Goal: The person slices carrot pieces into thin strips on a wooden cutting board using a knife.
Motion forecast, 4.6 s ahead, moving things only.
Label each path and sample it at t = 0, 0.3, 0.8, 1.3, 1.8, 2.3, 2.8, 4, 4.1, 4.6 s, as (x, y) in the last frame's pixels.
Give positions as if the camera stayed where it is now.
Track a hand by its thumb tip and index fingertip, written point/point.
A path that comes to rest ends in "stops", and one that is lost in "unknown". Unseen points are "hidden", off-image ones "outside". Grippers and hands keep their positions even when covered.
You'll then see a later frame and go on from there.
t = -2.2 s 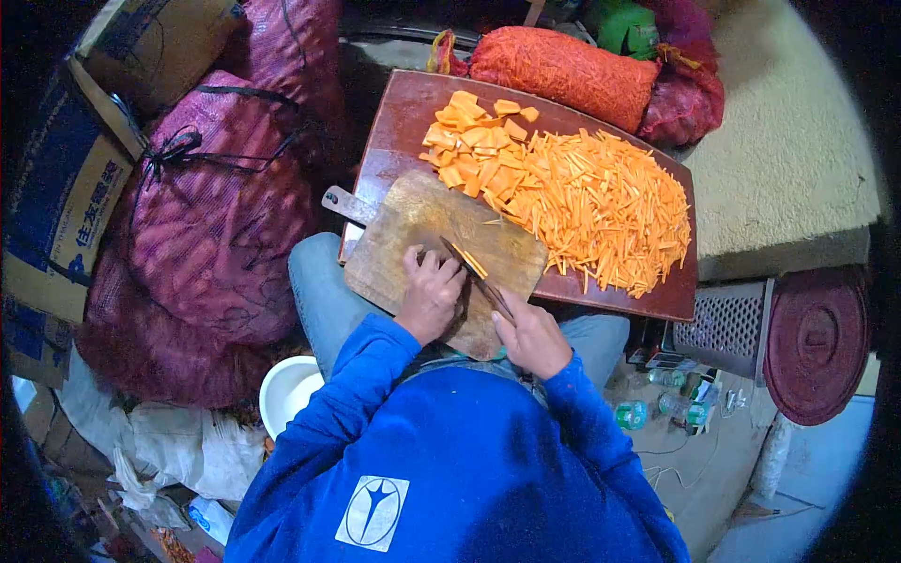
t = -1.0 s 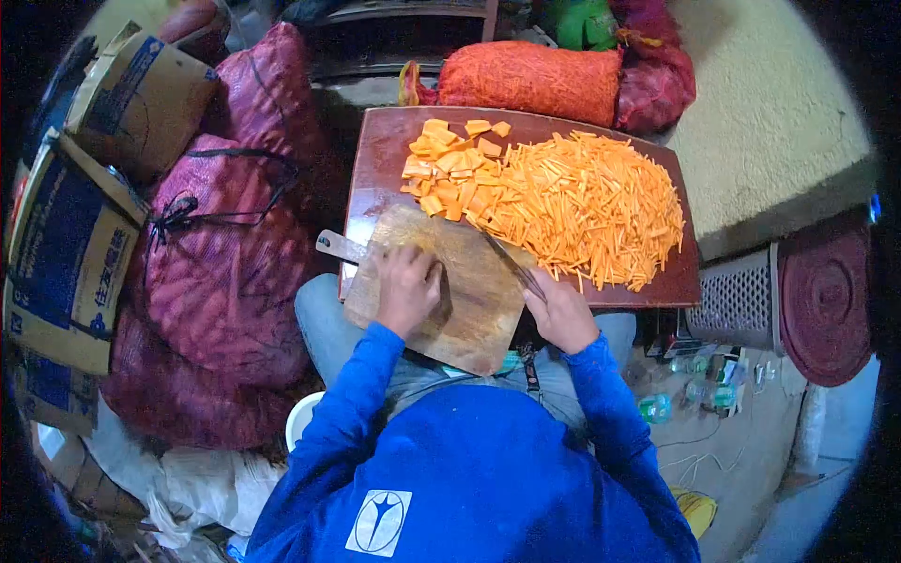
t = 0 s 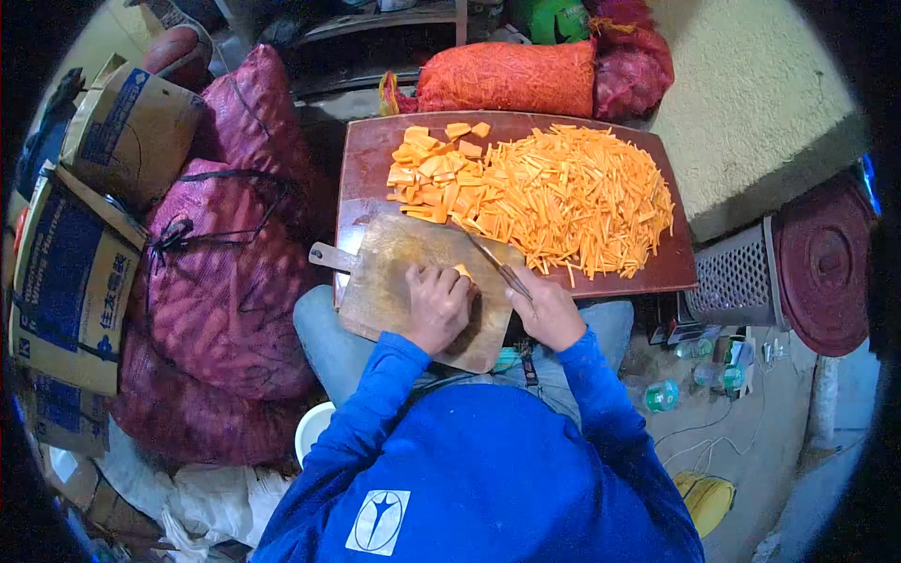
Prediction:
kitchen knife: (501, 269) (482, 292) (482, 307) (473, 297) (470, 295) (462, 294) (464, 296) (509, 258) (509, 256) (492, 291)
left hand: (462, 294)/(464, 284) (453, 302)/(459, 282) (449, 307)/(459, 286) (447, 305)/(453, 286) (447, 308)/(451, 285) (447, 307)/(446, 285) (447, 310)/(445, 290) (511, 234)/(509, 207) (495, 206)/(489, 187) (425, 205)/(423, 189)
right hand: (510, 294)/(510, 271) (494, 319)/(490, 294) (495, 339)/(498, 309) (489, 332)/(488, 296) (485, 326)/(484, 294) (482, 329)/(477, 298) (481, 325)/(479, 297) (529, 288)/(521, 262) (529, 289)/(522, 262) (506, 321)/(504, 294)

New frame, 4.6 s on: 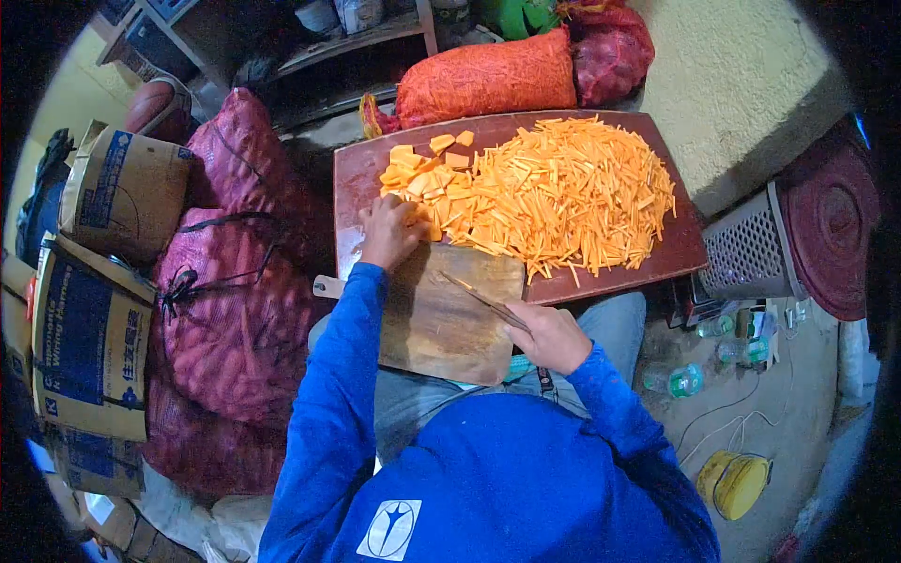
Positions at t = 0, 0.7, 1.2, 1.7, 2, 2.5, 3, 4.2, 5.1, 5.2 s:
kitchen knife: (493, 304) (498, 306) (488, 306) (479, 315) (477, 322) (468, 311) (466, 311) (460, 308) (464, 313) (467, 318)
orange carrot slice: (417, 218) (418, 226) (455, 311) (461, 311) (457, 308) (449, 301) (450, 301) (449, 307) (448, 307) (450, 300)
left hand: (418, 225)/(414, 209) (430, 228)/(429, 213) (449, 315)/(447, 301) (444, 322)/(452, 300) (444, 321)/(450, 303) (443, 323)/(449, 300) (442, 323)/(444, 301) (443, 329)/(437, 302) (443, 321)/(438, 306) (442, 319)/(437, 305)
right hand: (509, 333)/(505, 306) (508, 331)/(509, 312) (498, 332)/(492, 306) (489, 343)/(484, 316) (492, 350)/(489, 320) (482, 335)/(477, 305) (485, 335)/(479, 308) (477, 332)/(471, 306) (484, 337)/(477, 311) (483, 342)/(478, 316)

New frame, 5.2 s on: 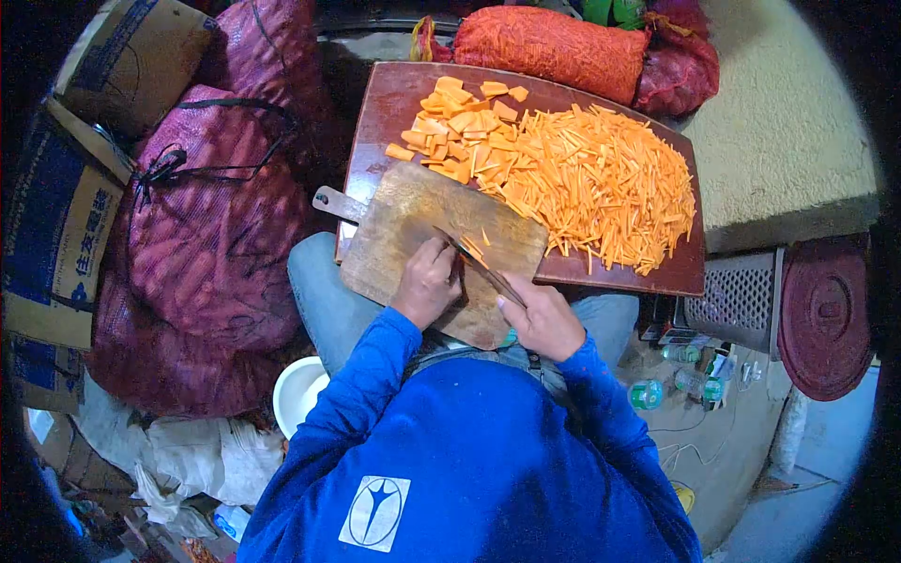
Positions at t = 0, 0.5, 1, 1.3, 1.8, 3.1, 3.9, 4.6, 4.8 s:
kitchen knife: (487, 273) (500, 263) (501, 264) (493, 292) (589, 195) (528, 246) (527, 247) (515, 274) (514, 280)
orange carrot slice: hidden hidden hidden hidden hidden hidden (461, 224) (475, 239) (478, 241)
left hand: (453, 267)/(454, 250) (455, 258)/(453, 252) (462, 252)/(456, 247) (428, 245)/(427, 242) (447, 265)/(445, 263) (491, 151)/(492, 142) (461, 232)/(451, 216) (463, 265)/(478, 244) (464, 262)/(479, 245)
right hand: (499, 303)/(498, 274) (514, 294)/(510, 267) (513, 298)/(512, 267) (511, 325)/(510, 299) (594, 221)/(597, 199) (530, 273)/(535, 254) (532, 272)/(535, 253) (524, 301)/(524, 282) (522, 315)/(524, 290)

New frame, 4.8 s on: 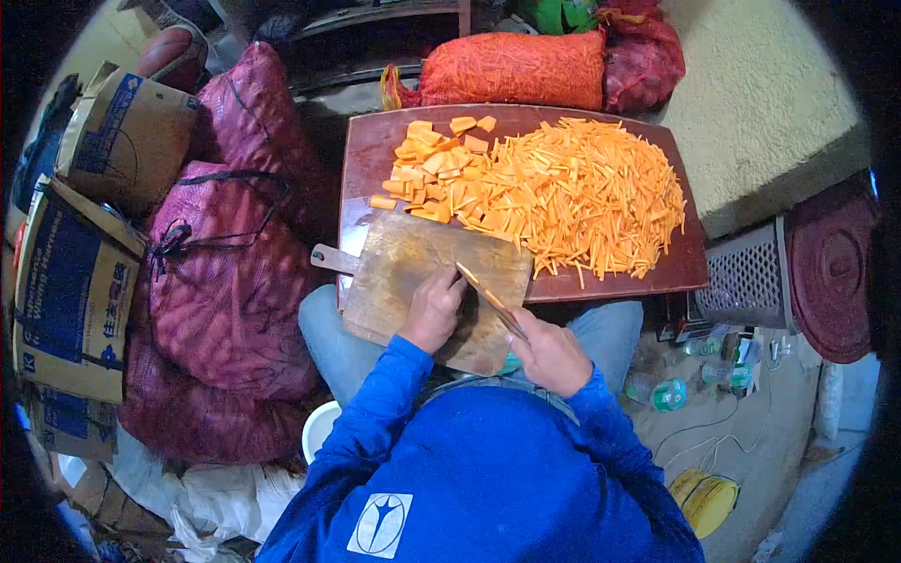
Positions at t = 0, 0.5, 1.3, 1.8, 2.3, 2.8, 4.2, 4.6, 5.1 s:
kitchen knife: (498, 308) (485, 298) (475, 286) (475, 286) (468, 286) (479, 284) (538, 255) (512, 275) (512, 277)
left hand: (453, 297)/(464, 279) (449, 296)/(457, 277) (455, 299)/(457, 279) (454, 301)/(456, 279) (455, 300)/(455, 283) (456, 300)/(458, 278) (430, 238)/(429, 224) (461, 199)/(457, 182) (439, 202)/(445, 192)
right hand: (510, 340)/(511, 316) (496, 332)/(499, 304) (488, 316)/(487, 291) (492, 313)/(492, 296) (482, 314)/(481, 290) (490, 308)/(490, 290) (540, 281)/(542, 259) (522, 299)/(521, 279) (520, 302)/(519, 279)

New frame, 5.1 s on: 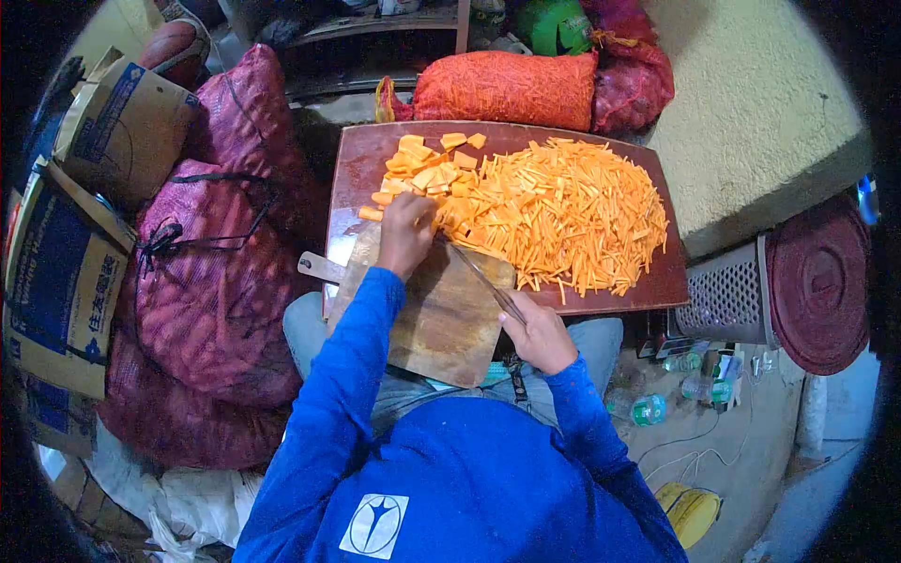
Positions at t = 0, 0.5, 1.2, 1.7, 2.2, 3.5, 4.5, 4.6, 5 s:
kitchen knife: (496, 291) (498, 292) (497, 318) (491, 306) (499, 310) (473, 309) (460, 300) stops
orange carrot slices: (431, 220) (439, 268) (442, 279) (444, 283) (427, 282) (443, 282) stops
left hand: (428, 216)/(434, 206) (412, 292)/(424, 275) (422, 290)/(433, 273) (441, 302)/(442, 284) (399, 292)/(398, 277) (440, 307)/(444, 281) (432, 304)/(441, 284) stops
right hand: (502, 316)/(503, 294) (503, 314)/(503, 293) (511, 344)/(509, 320) (497, 332)/(497, 308) (506, 338)/(507, 312) (480, 334)/(483, 307) (468, 324)/(472, 302) (466, 318)/(470, 296) (468, 323)/(472, 304)

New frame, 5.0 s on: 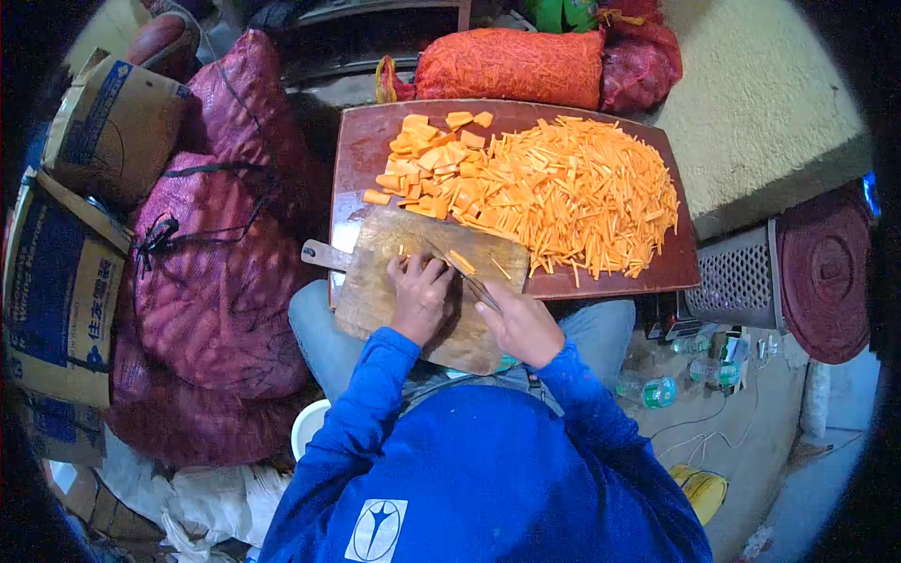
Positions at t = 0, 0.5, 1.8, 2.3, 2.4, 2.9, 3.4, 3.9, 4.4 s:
kitchen knife: (470, 281) (490, 284) (493, 307) (496, 313) (491, 310) (483, 307) (472, 299) (481, 311) (478, 311)
left hand: (446, 289)/(452, 266) (448, 291)/(453, 274) (428, 302)/(435, 285) (448, 311)/(461, 286) (448, 309)/(459, 286) (444, 312)/(454, 284) (444, 314)/(448, 286) (443, 305)/(445, 287) (444, 303)/(444, 290)
right hand: (483, 310)/(486, 289) (502, 312)/(502, 290) (507, 339)/(505, 316) (510, 346)/(511, 316) (506, 345)/(506, 312) (496, 343)/(496, 306) (491, 334)/(487, 301) (495, 342)/(493, 303) (497, 341)/(492, 310)

